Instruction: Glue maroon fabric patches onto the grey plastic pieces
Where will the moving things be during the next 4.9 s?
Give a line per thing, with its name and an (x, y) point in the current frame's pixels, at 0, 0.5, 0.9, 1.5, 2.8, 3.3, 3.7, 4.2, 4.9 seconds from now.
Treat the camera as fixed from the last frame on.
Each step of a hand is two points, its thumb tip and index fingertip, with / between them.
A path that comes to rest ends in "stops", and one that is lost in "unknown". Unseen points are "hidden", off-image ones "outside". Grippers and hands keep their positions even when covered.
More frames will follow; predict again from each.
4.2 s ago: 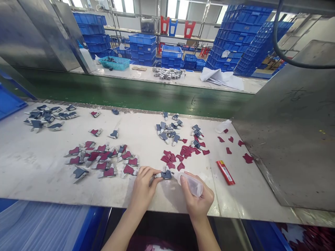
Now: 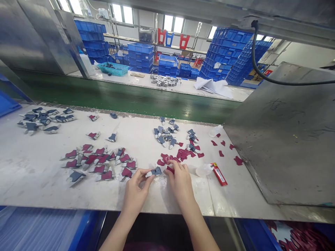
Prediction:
grey plastic piece: (155, 172) (160, 172) (161, 173) (161, 175) (164, 181) (162, 179) (164, 184) (158, 181) (120, 171)
maroon fabric patch: (170, 169) (165, 175) (164, 175) (166, 176) (169, 183) (164, 177) (163, 182) (162, 178) hidden
left hand: (153, 175)/(151, 173) (159, 178)/(157, 175) (161, 180)/(158, 178) (165, 179)/(155, 178) (168, 186)/(150, 186) (162, 183)/(161, 174) (163, 182)/(165, 178) (160, 177)/(161, 177) (120, 124)/(118, 118)
right hand: (169, 167)/(166, 164) (171, 173)/(171, 176) (170, 174)/(169, 177) (170, 176)/(169, 178) (171, 183)/(168, 175) (166, 177)/(164, 168) (166, 185)/(165, 181) (163, 184)/(173, 168) (195, 174)/(197, 168)

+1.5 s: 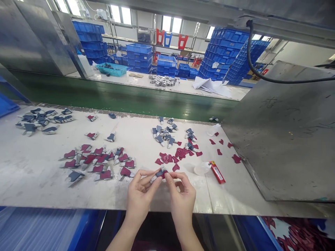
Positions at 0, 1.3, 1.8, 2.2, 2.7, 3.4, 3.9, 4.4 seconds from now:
translucent glue bottle: (202, 169) (202, 169) (202, 169) (202, 169) (202, 169) (202, 169) (204, 176) hidden
grey plastic piece: (159, 174) (162, 180) (160, 177) (162, 182) (157, 179) (119, 170) (88, 162) (88, 162)
maroon fabric patch: (164, 174) (167, 181) (162, 175) (161, 180) (160, 176) hidden hidden hidden
grey plastic piece: (214, 119) (214, 119) (214, 119) (214, 119) (214, 119) (214, 119) (163, 110) (162, 107)
left hand: (163, 177)/(154, 176) (165, 183)/(148, 184) (160, 181)/(159, 172) (161, 180)/(163, 176) (158, 175)/(160, 175) (118, 123)/(116, 118) (163, 113)/(161, 110) (163, 114)/(161, 111)
right hand: (168, 174)/(167, 177) (168, 181)/(166, 173) (164, 175)/(162, 166) (164, 183)/(162, 179) (161, 182)/(171, 166) (193, 172)/(195, 166) (195, 170)/(203, 161) unknown

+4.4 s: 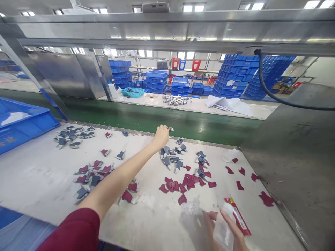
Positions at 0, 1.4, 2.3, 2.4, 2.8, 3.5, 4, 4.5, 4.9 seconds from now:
translucent glue bottle: hidden (192, 225) (202, 232) (197, 229) (189, 225) (194, 229) (233, 221) (220, 212) (217, 211)
grey plastic piece: (170, 129) (164, 213) (164, 212) (165, 212) (164, 212) (165, 213) (163, 211) (161, 209) (154, 202)
left hand: (172, 134)/(170, 131) (164, 216)/(165, 212) (163, 216)/(164, 211) (162, 216)/(164, 212) (157, 215)/(164, 211) (164, 217)/(164, 211) (164, 216)/(164, 210) (162, 214)/(163, 207) (155, 203)/(156, 197)

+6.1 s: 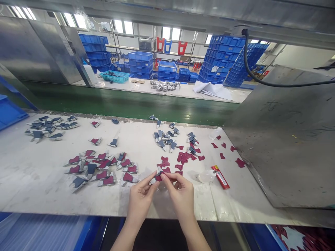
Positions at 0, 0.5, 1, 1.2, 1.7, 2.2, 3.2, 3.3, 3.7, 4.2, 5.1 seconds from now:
grey plastic piece: (157, 175) (158, 176) (160, 181) (161, 180) (164, 173) (181, 169) (175, 177) (174, 180) (174, 187) stops
maroon fabric patch: (159, 177) (159, 179) (163, 183) (163, 182) (164, 177) (169, 178) (181, 179) (181, 182) (177, 192) (179, 192) (181, 191)
grey plastic piece: (153, 118) (153, 118) (153, 118) (153, 118) (153, 118) (124, 115) (151, 139) stops
left hand: (159, 182)/(157, 171) (160, 182)/(159, 172) (162, 185)/(161, 174) (162, 184)/(161, 173) (162, 178)/(164, 166) (132, 110)/(130, 107) (177, 182)/(176, 177) (175, 183)/(176, 176) (173, 192)/(177, 182) stops
right hand: (163, 175)/(162, 176) (165, 177)/(163, 178) (166, 181)/(162, 173) (169, 182)/(163, 175) (172, 176)/(167, 168) (186, 160)/(176, 159) (189, 178)/(181, 165) (193, 178)/(179, 164) (181, 188)/(177, 174) (182, 192)/(178, 173) (177, 199)/(179, 171)

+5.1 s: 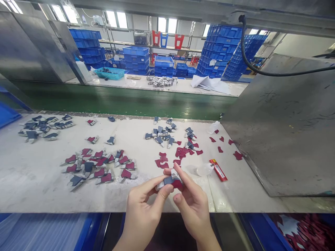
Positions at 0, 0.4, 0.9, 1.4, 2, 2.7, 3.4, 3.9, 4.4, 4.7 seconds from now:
translucent glue bottle: (205, 170) (205, 170) (205, 170) (205, 170) (205, 170) (205, 170) (205, 170) (212, 179) (221, 189) (201, 189)
grey plastic piece: (169, 181) (171, 180) (171, 185) (169, 188) (163, 186) (49, 167) (54, 173) stops
maroon fabric patch: (177, 185) (175, 183) (171, 181) (170, 183) (165, 182) (105, 177) (54, 172) stops
grey plastic piece: (221, 116) (221, 116) (221, 116) (221, 116) (221, 116) (221, 116) (221, 116) (174, 108) (166, 158) (164, 180)
left hand: (170, 186)/(172, 177) (168, 186)/(172, 179) (167, 179)/(165, 196) (166, 181)/(170, 197) (166, 185)/(165, 198) (65, 159)/(62, 166) (138, 118)/(136, 115) (174, 111)/(172, 108) (163, 148)/(165, 156) (160, 182)/(162, 179)
right hand: (173, 193)/(175, 166) (176, 180)/(173, 173) (174, 185)/(174, 178) (171, 185)/(169, 187) (170, 186)/(168, 188) (196, 179)/(196, 177) (193, 177)/(196, 167) unknown

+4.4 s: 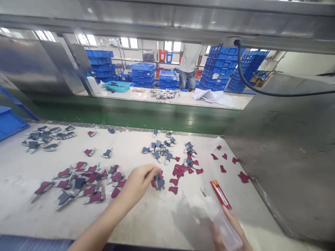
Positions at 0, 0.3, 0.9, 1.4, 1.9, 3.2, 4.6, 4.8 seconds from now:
translucent glue bottle: (224, 224) (199, 222) (185, 220) (187, 221) (189, 226) (178, 218) (202, 191) (197, 192)
grey plastic piece: (159, 182) (156, 207) (156, 207) (156, 207) (156, 206) (154, 206) (148, 204) (139, 201)
left hand: (159, 168)/(161, 176) (154, 207)/(157, 203) (154, 205)/(156, 202) (155, 205)/(156, 203) (154, 206)/(156, 202) (153, 207)/(156, 204) (150, 204)/(151, 198) (142, 204)/(141, 197)
right hand: (211, 220)/(220, 211) (189, 217)/(194, 208) (179, 217)/(181, 209) (181, 217)/(182, 210) (183, 219)/(184, 214) (173, 214)/(175, 208) (194, 191)/(210, 185) (187, 197)/(207, 192)

